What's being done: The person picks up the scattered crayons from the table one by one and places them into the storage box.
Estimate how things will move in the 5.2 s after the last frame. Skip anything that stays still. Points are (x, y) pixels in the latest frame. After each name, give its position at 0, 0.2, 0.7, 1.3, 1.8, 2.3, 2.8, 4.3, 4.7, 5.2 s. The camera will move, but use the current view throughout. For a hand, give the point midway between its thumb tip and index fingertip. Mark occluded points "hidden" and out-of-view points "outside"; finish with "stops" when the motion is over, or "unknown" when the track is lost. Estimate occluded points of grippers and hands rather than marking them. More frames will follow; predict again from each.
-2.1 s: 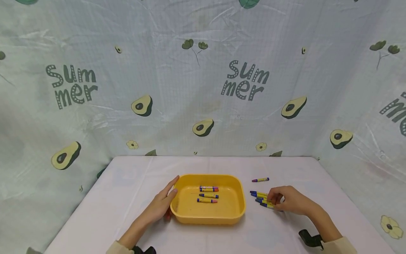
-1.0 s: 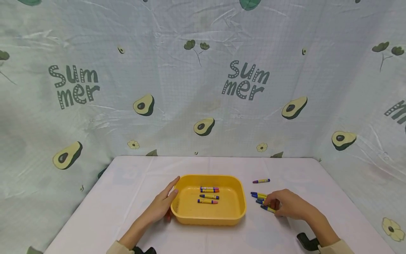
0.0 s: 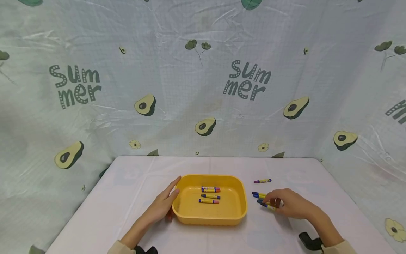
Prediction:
dark navy crayon with yellow wrapper: (269, 206) (266, 204) (259, 192) (235, 179) (212, 184) (209, 192) stops
right hand: (265, 208) (263, 205) (254, 193) (231, 180) (209, 184) (204, 191) (204, 193) (252, 185) (262, 199) (262, 203)

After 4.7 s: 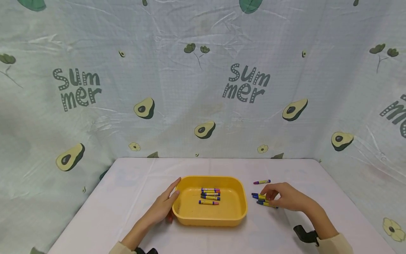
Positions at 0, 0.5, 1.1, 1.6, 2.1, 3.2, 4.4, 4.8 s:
teal-blue crayon with yellow wrapper: (266, 204) (265, 206) (265, 207) (265, 207) (264, 201) (250, 184) (210, 194) (210, 196)
right hand: (262, 201) (262, 205) (262, 209) (261, 208) (259, 201) (245, 184) (204, 197) (204, 198)

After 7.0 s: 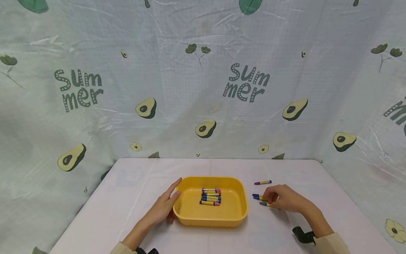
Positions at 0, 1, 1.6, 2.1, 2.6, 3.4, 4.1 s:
slate-blue crayon with yellow wrapper: (269, 205) (269, 202) (268, 199) (265, 196) (252, 184) (208, 178) (196, 194)
right hand: (264, 204) (264, 203) (261, 200) (258, 195) (246, 183) (203, 179) (190, 194)

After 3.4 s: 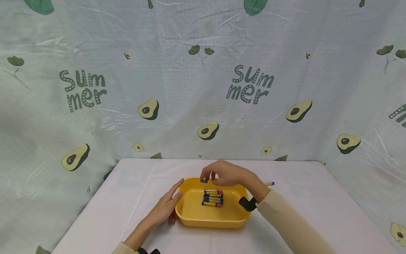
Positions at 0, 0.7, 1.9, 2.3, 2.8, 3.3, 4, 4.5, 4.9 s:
slate-blue crayon with yellow wrapper: (209, 181) (198, 197) (196, 200) stops
right hand: (204, 182) (192, 196) (239, 189) (257, 190) (258, 197) (259, 198) (259, 202) stops

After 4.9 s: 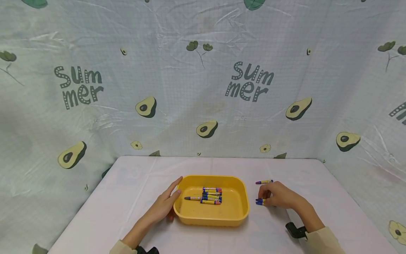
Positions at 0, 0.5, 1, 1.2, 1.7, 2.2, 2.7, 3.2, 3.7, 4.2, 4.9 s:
dark blue crayon with yellow wrapper: (265, 200) (266, 197) (265, 196) (264, 195) (253, 182) (226, 177) (211, 187) (212, 192) (212, 191) (211, 195) (211, 195)
right hand: (259, 203) (259, 199) (259, 197) (258, 195) (247, 182) (221, 179) (205, 188) (204, 193) (206, 191) (230, 182) (260, 207)

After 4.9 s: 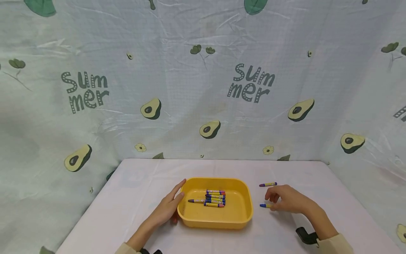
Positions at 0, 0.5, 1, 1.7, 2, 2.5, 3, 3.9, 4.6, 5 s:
bright blue crayon with yellow wrapper: (270, 206) (269, 207) (270, 208) (270, 208) (270, 207) (270, 205) (270, 203) (267, 199) (241, 182) (219, 181)
right hand: (265, 206) (265, 211) (264, 210) (265, 209) (264, 209) (265, 206) (266, 205) (263, 199) (238, 184) (215, 182)

